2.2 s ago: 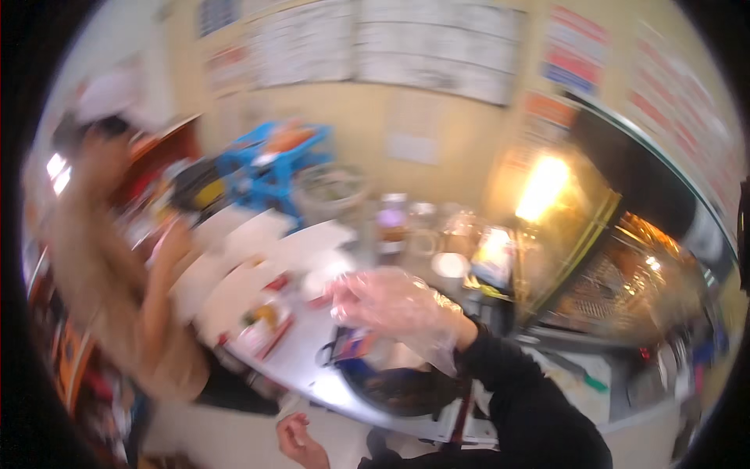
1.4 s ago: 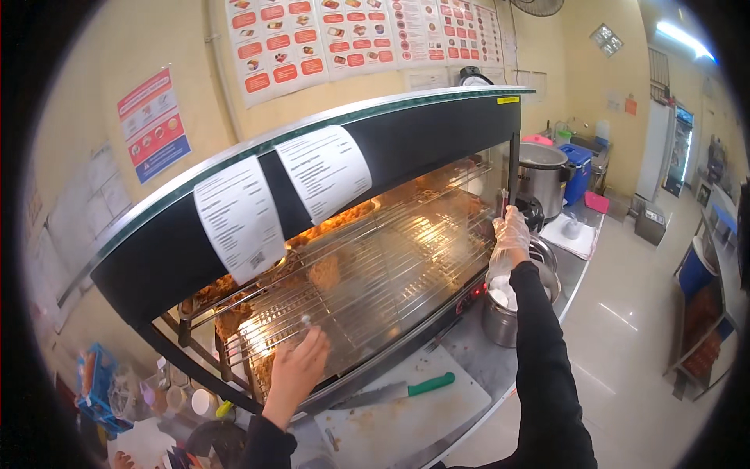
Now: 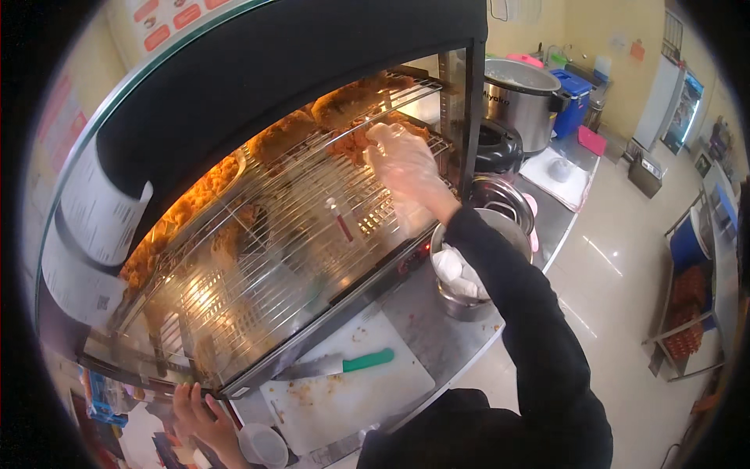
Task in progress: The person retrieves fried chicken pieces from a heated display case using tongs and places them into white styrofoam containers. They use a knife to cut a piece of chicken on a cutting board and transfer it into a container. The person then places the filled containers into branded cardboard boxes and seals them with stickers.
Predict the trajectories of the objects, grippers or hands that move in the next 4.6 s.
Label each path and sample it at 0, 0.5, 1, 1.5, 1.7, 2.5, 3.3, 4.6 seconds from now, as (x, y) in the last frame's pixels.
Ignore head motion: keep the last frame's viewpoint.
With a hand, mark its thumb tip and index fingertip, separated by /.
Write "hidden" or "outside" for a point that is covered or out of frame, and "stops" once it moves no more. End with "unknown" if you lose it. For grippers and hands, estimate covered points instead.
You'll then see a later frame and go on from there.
handful of fried chicken: hidden hidden (409, 171) (176, 431) (130, 429) (120, 419) (137, 458) (137, 458)
left hand: (202, 397)/(193, 387) (246, 419)/(237, 410) outside outside outside outside outside (263, 392)/(277, 397)
right hand: (372, 159)/(376, 144) (343, 144)/(352, 135) (411, 185)/(415, 151) (145, 397)/(150, 415) (116, 428)/(123, 430) (123, 427)/(124, 428) (125, 446)/(118, 436) (353, 125)/(357, 120)

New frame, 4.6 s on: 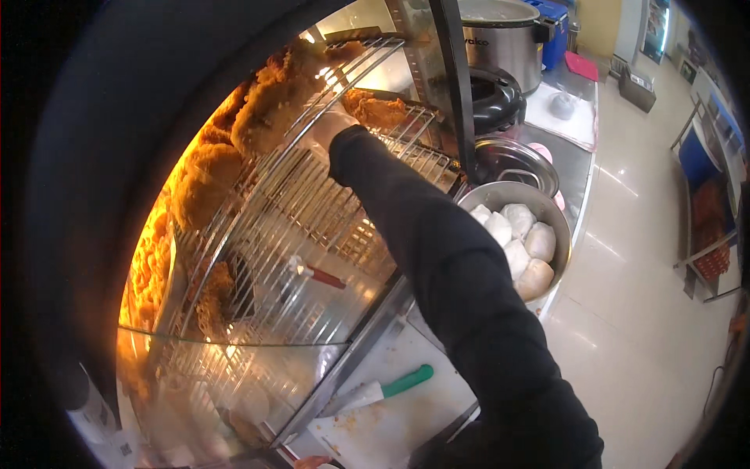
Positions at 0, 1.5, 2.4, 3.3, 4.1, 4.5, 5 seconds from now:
fried chicken piece: hidden hidden (470, 271) hidden outside stops
fried chicken piece: hidden hidden (405, 281) outside outside outside outside
left hand: (306, 464)/(322, 460) outside outside outside outside outside outside
right hand: (300, 134)/(304, 125) (321, 162)/(317, 150) (539, 274)/(427, 219) outside outside outside outside

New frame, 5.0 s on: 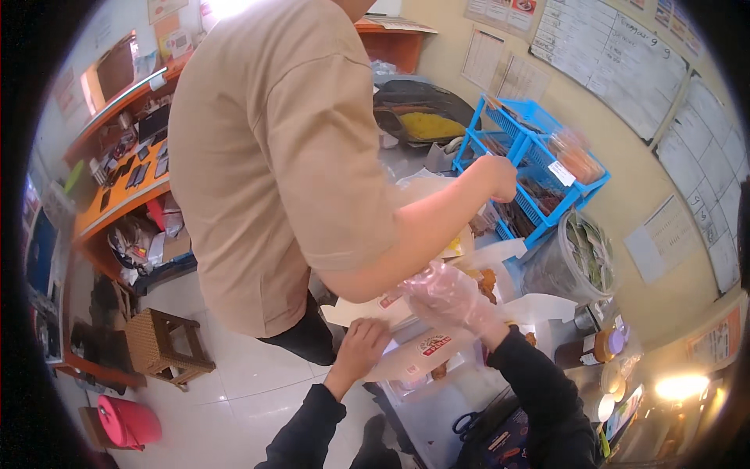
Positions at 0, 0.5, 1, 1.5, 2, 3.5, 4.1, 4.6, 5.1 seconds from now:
fried chicken piece: (419, 259) (381, 246) hidden hidden hidden hidden hidden hidden (383, 242)
fried chicken pieces: hidden hidden hidden hidden hidden hidden hidden (521, 250) (462, 217)
red and white takeout box: (375, 310) (387, 303) hidden hidden hidden hidden (490, 467) (401, 303) (391, 290)
left hand: (383, 344)/(388, 333) (373, 330)/(375, 325) (507, 434)/(503, 421) unknown
right hand: (414, 289)/(403, 283) (395, 245)/(388, 238) outside unknown

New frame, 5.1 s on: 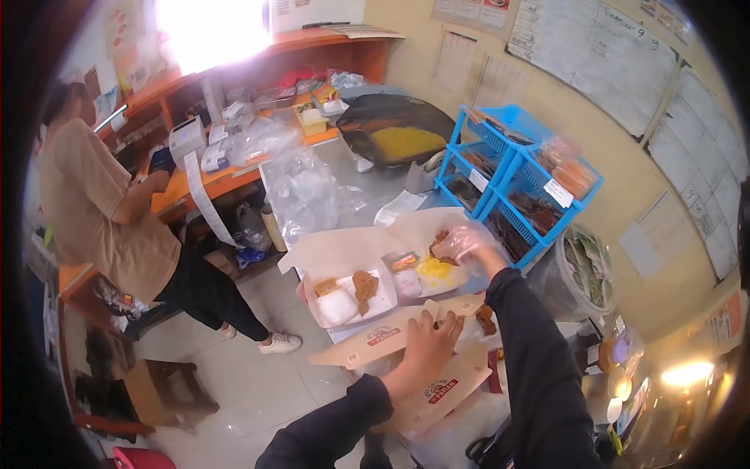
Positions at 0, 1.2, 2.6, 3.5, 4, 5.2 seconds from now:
fried chicken pieces: (444, 245) (644, 398) hidden hidden hidden hidden
red and white takeout box: (381, 340) (397, 354) hidden hidden hidden hidden
left hand: (437, 350)/(457, 318) (402, 404)/(411, 386) unknown
right hand: (440, 256)/(443, 238) (647, 384)/(631, 364) unknown

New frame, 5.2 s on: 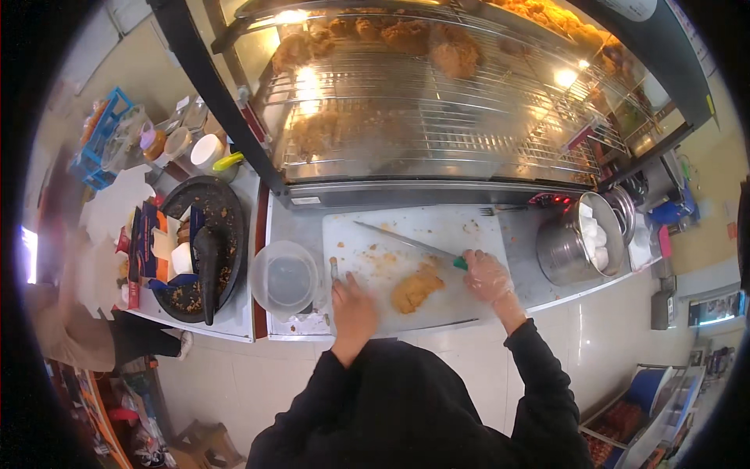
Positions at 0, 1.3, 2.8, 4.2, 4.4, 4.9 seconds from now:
green-handled knife: (428, 249) (426, 291) (410, 316) (442, 254) stops
clear round plastic container: (286, 278) (286, 278) (286, 278) (264, 287) (239, 295) (282, 284)
breaded chicken cutlet: (416, 288) (416, 288) (416, 288) (392, 295) (394, 290) (397, 284)
left hand: (370, 295)/(348, 277) (405, 234)/(401, 222) (371, 273)/(360, 257) (282, 305)/(249, 281) (225, 315)/(230, 287) (252, 296)/(260, 293)
right hand: (469, 275)/(468, 261) (433, 307)/(445, 303) (429, 331)/(441, 325) (391, 307)/(395, 276) (377, 312)/(376, 282) (387, 303)/(382, 285)

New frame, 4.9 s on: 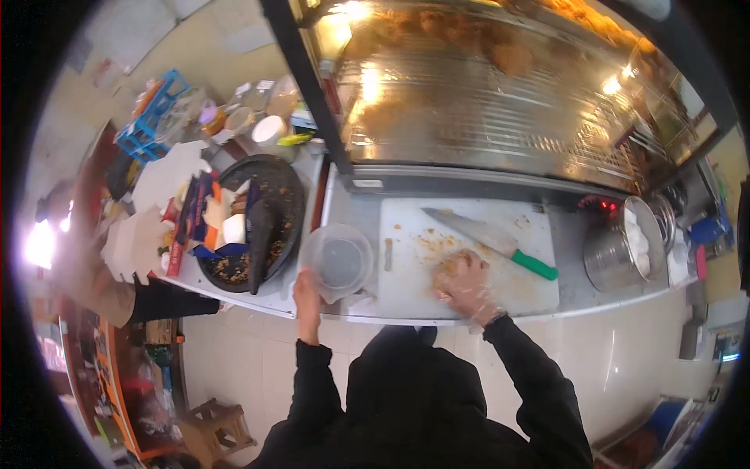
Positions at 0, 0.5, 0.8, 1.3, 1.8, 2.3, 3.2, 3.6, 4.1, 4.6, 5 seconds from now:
breaded chicken cutlet: (451, 274) (461, 238) (225, 181) (222, 193) (221, 201) (219, 206) hidden hidden hidden hidden hidden
dark blue branded cardboard box: (206, 215) (206, 215) (197, 218) (207, 220) (225, 200) (201, 227) (193, 205) stops
left hand: (304, 270)/(312, 269) (211, 266)/(213, 257) (229, 226)/(191, 223) (228, 227)/(207, 230) (237, 228)/(225, 222) (198, 248)/(195, 247) (376, 210)/(370, 209) (414, 237)/(416, 231) (412, 227)/(408, 229) (494, 309)/(500, 291) (497, 307)/(502, 302)
right hand: (439, 292)/(436, 273) (454, 218)/(452, 228) (213, 158)/(217, 177) (211, 207)/(223, 199) (233, 202)/(229, 192) (225, 203)/(227, 195) (395, 261)/(392, 229) (452, 261)/(443, 244) (430, 277)/(429, 249) (539, 243)/(515, 200) (572, 250)/(546, 205)

